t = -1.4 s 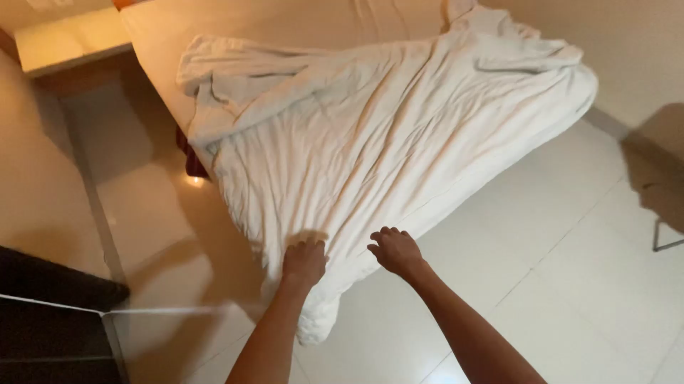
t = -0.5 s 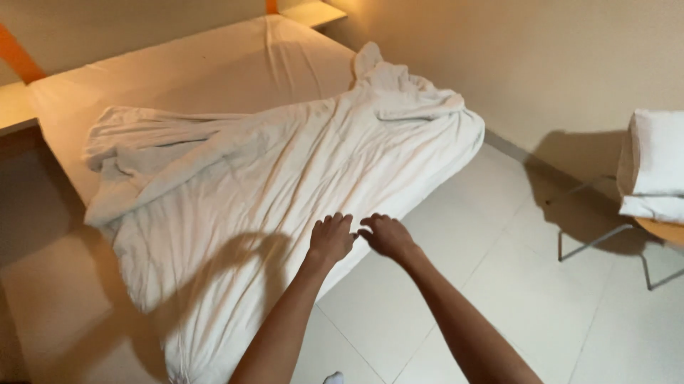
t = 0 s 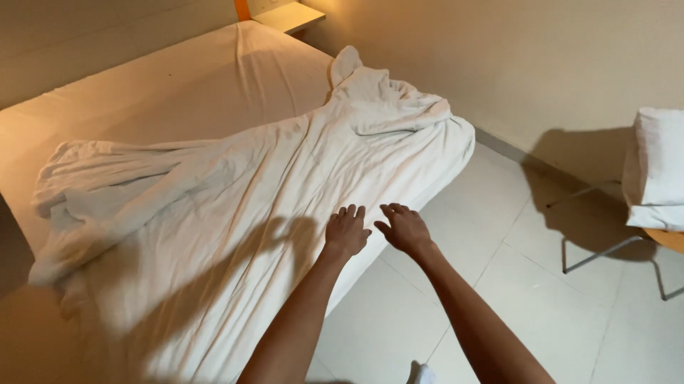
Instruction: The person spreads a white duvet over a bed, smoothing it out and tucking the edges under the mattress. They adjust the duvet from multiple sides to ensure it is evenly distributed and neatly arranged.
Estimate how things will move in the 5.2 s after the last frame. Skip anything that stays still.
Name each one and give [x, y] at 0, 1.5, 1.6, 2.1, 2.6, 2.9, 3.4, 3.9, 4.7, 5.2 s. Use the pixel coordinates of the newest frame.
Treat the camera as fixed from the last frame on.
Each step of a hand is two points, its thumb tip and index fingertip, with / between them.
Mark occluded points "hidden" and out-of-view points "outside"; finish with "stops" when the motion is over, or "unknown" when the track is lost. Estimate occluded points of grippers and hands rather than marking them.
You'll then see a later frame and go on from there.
white duvet: [251, 219] [251, 219] [251, 219] [251, 219] [251, 219] [251, 219] [251, 219] [251, 219] [349, 125] [355, 97]
left hand: [368, 234]/[360, 212] [440, 107]/[426, 97] [438, 104]/[424, 94] [432, 93]/[417, 89] [421, 101]/[406, 101] [414, 87]/[400, 90] [386, 67]/[375, 71] [373, 103]/[373, 108] [368, 111]/[370, 114] [364, 86]/[363, 88]
right hand: [378, 225]/[385, 207] [463, 90]/[458, 85] [461, 86]/[456, 82] [452, 70]/[444, 68] [438, 54]/[428, 53] [419, 53]/[409, 52] [386, 50]/[376, 50] [360, 71]/[354, 74] [324, 103]/[322, 105] [350, 81]/[351, 86]

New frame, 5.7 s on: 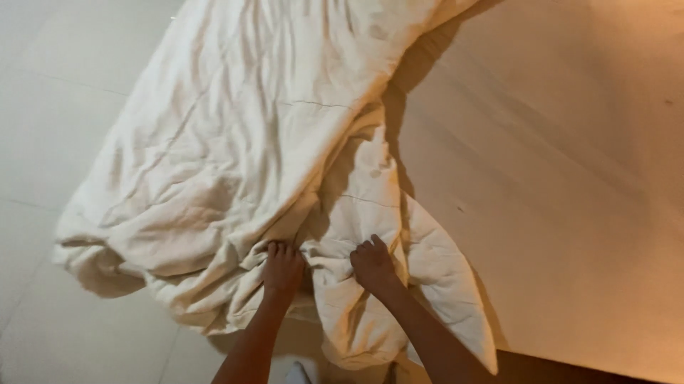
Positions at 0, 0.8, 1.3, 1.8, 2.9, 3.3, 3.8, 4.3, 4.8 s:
white duvet: [273, 165] [226, 159] [236, 161] [251, 153] [241, 162] [232, 159] [227, 165] [222, 170] [234, 165]
left hand: [298, 259]/[292, 249] [370, 211]/[336, 181] [301, 214]/[292, 212] [357, 196]/[353, 175] [364, 250]/[355, 240] [271, 236]/[262, 230] [338, 206]/[340, 185] [271, 188]/[249, 157] [336, 164]/[330, 156]
right hand: [358, 261]/[359, 263] [388, 235]/[402, 212] [411, 252]/[419, 241] [439, 268]/[441, 264] [374, 200]/[369, 194] [306, 195]/[306, 188] [371, 198]/[383, 184] [364, 201]/[367, 195] [369, 204]/[374, 200]

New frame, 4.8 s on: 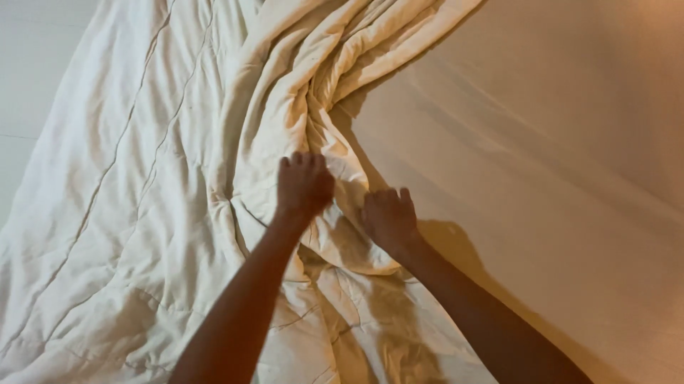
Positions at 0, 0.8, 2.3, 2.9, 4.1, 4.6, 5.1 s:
white duvet: [208, 187] [191, 180] [202, 207] [260, 203] [228, 198] [245, 210] [270, 248]
left hand: [326, 177]/[317, 167] [304, 155]/[265, 125] [348, 231]/[340, 222] [469, 261]/[462, 247] [384, 293]/[368, 260] [377, 285]/[352, 271] [418, 340]/[398, 336]
right hand: [370, 219]/[376, 214] [318, 145]/[302, 126] [372, 228]/[361, 213] [499, 252]/[490, 233] [416, 283]/[404, 252] [425, 287]/[422, 273] [465, 321]/[467, 286]

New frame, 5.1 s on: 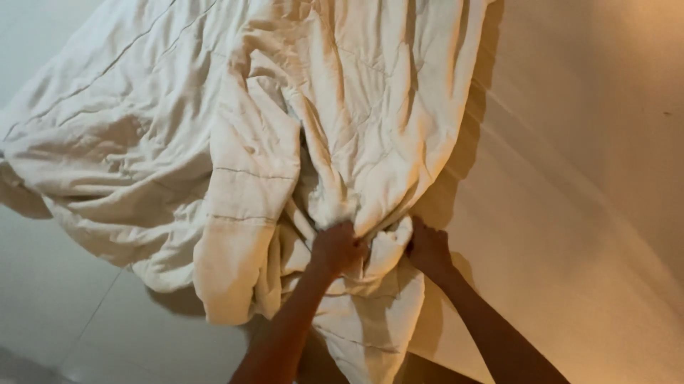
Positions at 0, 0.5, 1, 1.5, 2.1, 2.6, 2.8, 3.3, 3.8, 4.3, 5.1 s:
white duvet: [262, 139] [271, 149] [262, 139] [284, 141] [300, 147] [300, 141] [301, 146] [362, 147] [421, 178] [376, 176] [421, 178]
left hand: [361, 232]/[347, 229] [301, 237]/[298, 224] [381, 287]/[376, 284] [468, 261]/[447, 234] [411, 206]/[410, 186] [438, 263]/[428, 256] [460, 287]/[450, 277] [547, 350]/[536, 331] outside/[655, 356] [600, 339]/[566, 308] [606, 350]/[586, 319]
right hand: [409, 242]/[417, 215] [404, 237]/[382, 214] [457, 248]/[448, 240] [481, 244]/[476, 228] [451, 263]/[452, 248] [449, 353]/[453, 338] [477, 365]/[477, 351] [549, 287]/[527, 275] outside/[678, 306] [590, 260]/[576, 270] [612, 302]/[592, 277]

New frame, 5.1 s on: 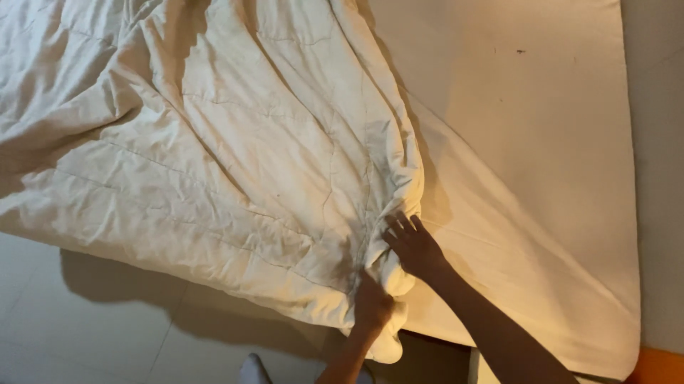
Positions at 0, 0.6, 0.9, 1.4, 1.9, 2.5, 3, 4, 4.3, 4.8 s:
white duvet: [214, 155] [258, 188] [266, 178] [245, 168] [223, 154] [210, 146] [206, 119] [88, 61] [80, 47] [38, 48]
left hand: [395, 299]/[381, 273] [470, 316]/[467, 287] [480, 328]/[475, 293] [492, 320]/[488, 309] [440, 337]/[429, 317] [244, 282]/[244, 255] [174, 264]/[168, 248] [97, 264]/[107, 260] [11, 228]/[29, 196] outside
right hand: [403, 254]/[385, 233] [533, 259]/[526, 257] [458, 259]/[475, 245] [495, 244]/[507, 248] [470, 251]/[479, 251] [448, 261]/[463, 233] [290, 254]/[292, 232] [120, 213]/[124, 209] [47, 226]/[49, 197] outside/[11, 206]

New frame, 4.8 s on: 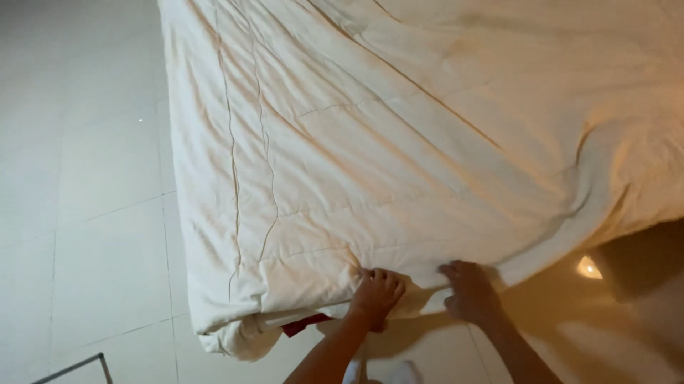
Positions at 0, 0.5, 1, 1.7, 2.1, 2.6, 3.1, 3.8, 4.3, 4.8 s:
white duvet: [401, 144] [367, 165] [353, 189] [350, 163] [349, 157] [354, 154] [329, 159] [325, 162] [328, 152] [327, 178]
left hand: [385, 331]/[396, 284] [371, 320]/[371, 318] [348, 314]/[362, 300] [387, 274]/[388, 270] [287, 256]/[280, 236] [204, 288]/[201, 256] [237, 297]/[212, 272] [245, 285]/[247, 278] [249, 273]/[250, 262] [274, 356]/[272, 337]
right hand: [455, 298]/[446, 270] [405, 316]/[400, 304] [387, 308]/[380, 285] [415, 272]/[414, 256] [426, 260]/[424, 248] [428, 250]/[428, 234] [317, 273]/[305, 236] [304, 282]/[304, 270] [338, 246]/[333, 230] [340, 273]/[339, 256]

